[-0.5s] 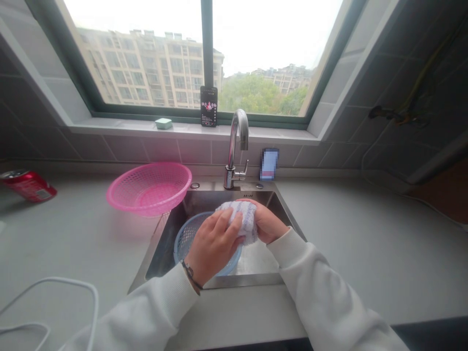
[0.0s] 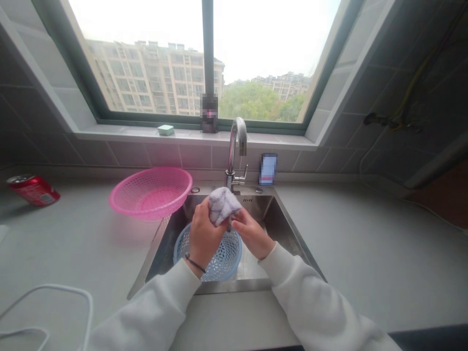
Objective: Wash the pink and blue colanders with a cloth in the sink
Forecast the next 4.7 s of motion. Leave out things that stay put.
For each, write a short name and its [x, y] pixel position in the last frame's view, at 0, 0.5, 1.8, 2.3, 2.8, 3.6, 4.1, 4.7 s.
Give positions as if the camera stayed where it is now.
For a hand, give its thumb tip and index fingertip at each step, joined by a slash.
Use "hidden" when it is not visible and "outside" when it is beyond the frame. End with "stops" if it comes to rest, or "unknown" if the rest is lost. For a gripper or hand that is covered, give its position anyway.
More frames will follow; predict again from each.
white and lavender cloth: [223, 206] [241, 219] [244, 226] [247, 222] [258, 210] [237, 227] [244, 217] [237, 226]
blue plastic colander: [216, 255] [216, 255] hidden hidden [218, 230] [219, 230] [224, 230] [221, 236]
left hand: [226, 216]/[214, 196] [228, 222]/[224, 208] unknown
right hand: [234, 220]/[229, 200] [241, 218]/[234, 208] [242, 223]/[241, 209] [248, 216]/[249, 205] [259, 211]/[261, 197] [242, 232]/[237, 217] [247, 223]/[239, 213] [243, 228]/[233, 221]

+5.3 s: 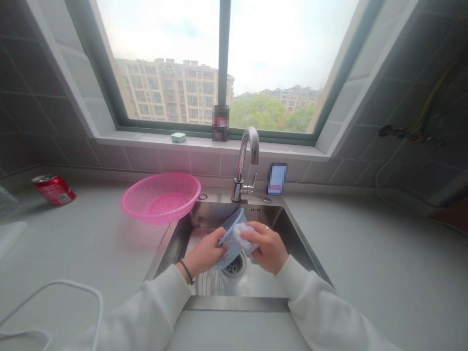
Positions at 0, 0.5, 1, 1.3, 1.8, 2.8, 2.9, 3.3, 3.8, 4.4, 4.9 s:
white and lavender cloth: [244, 236] [245, 239] [254, 231] [249, 237] [253, 232] [256, 231] [252, 238] [250, 236] [256, 231] [256, 232] [253, 237]
right hand: [253, 241]/[241, 235] [252, 242]/[240, 235] [257, 238]/[246, 228] [255, 240]/[244, 231] [256, 237]/[246, 227] [259, 236]/[251, 226] stops

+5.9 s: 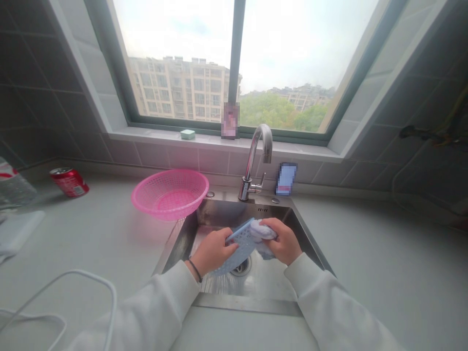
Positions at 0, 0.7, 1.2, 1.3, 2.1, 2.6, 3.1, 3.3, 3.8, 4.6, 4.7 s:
white and lavender cloth: [263, 234] [261, 235] [260, 237] [264, 232] [260, 238] [261, 235] [262, 235] [261, 236] [260, 235] [255, 241] [258, 237]

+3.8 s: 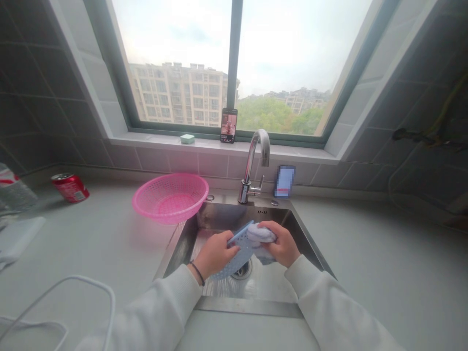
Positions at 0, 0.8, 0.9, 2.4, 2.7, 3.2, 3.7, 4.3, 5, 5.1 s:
white and lavender cloth: [260, 237] [255, 243] [258, 239] [264, 236] [266, 236] [262, 241] [250, 248] [259, 240] [266, 234] [262, 237]
blue plastic colander: [238, 253] [235, 256] [237, 254] [240, 249] [239, 250] [239, 252] [233, 258] [238, 245] stops
right hand: [263, 241]/[256, 229] [262, 244]/[254, 231] [262, 242]/[255, 229] [264, 241]/[258, 228] [266, 243]/[259, 230] [264, 245]/[255, 234] [258, 252]/[246, 240] [264, 243]/[254, 233] [269, 235]/[262, 225] [266, 241]/[258, 231]

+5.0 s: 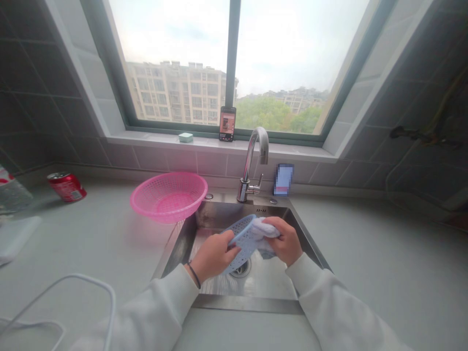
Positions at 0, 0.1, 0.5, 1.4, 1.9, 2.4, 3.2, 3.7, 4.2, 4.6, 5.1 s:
white and lavender cloth: [265, 232] [261, 235] [267, 230] [263, 233] [258, 237] [250, 246] [253, 239] [261, 232] [254, 243] [253, 241] [261, 233]
blue plastic colander: [240, 242] [239, 242] [241, 241] [238, 245] [237, 241] [233, 244] [234, 236] [237, 238] [235, 246] [233, 249] [236, 240]
left hand: [236, 248]/[232, 249] [236, 247]/[231, 248] [237, 243]/[230, 249] [232, 237]/[237, 239] [229, 238]/[228, 244] [230, 232]/[231, 240] [231, 228]/[225, 240] [235, 236]/[229, 243] [235, 236]/[229, 244] [235, 237]/[235, 238] [230, 240]/[232, 240]
right hand: [267, 234]/[261, 224] [264, 239]/[257, 229] [266, 230]/[263, 222] [265, 238]/[257, 230] [262, 241]/[253, 232] [258, 247]/[247, 239] [258, 243]/[250, 234] [263, 240]/[254, 229] [262, 245]/[251, 233] [260, 244]/[251, 233] [262, 239]/[254, 229]

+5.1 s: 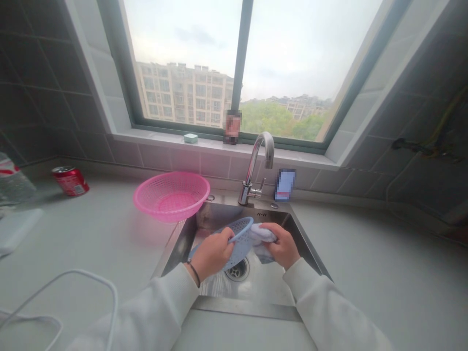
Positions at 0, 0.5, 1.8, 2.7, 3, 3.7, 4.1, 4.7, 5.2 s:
white and lavender cloth: [262, 237] [257, 244] [259, 240] [262, 237] [255, 244] [253, 247] [250, 249] [264, 235] [256, 245]
blue plastic colander: [237, 243] [234, 244] [237, 246] [238, 244] [235, 246] [234, 248] [232, 233] [234, 231] [231, 228]
left hand: [230, 243]/[232, 243] [229, 246]/[232, 246] [233, 244]/[230, 247] [234, 243]/[230, 247] [234, 242]/[229, 246] [235, 239]/[228, 245] [225, 220]/[219, 228] [219, 217]/[216, 225] [217, 216]/[213, 222]
right hand: [263, 243]/[256, 233] [260, 245]/[254, 234] [263, 244]/[256, 232] [262, 243]/[256, 232] [259, 245]/[252, 235] [260, 246]/[252, 237] [257, 249]/[251, 242] [263, 238]/[262, 229] [258, 242]/[257, 232]

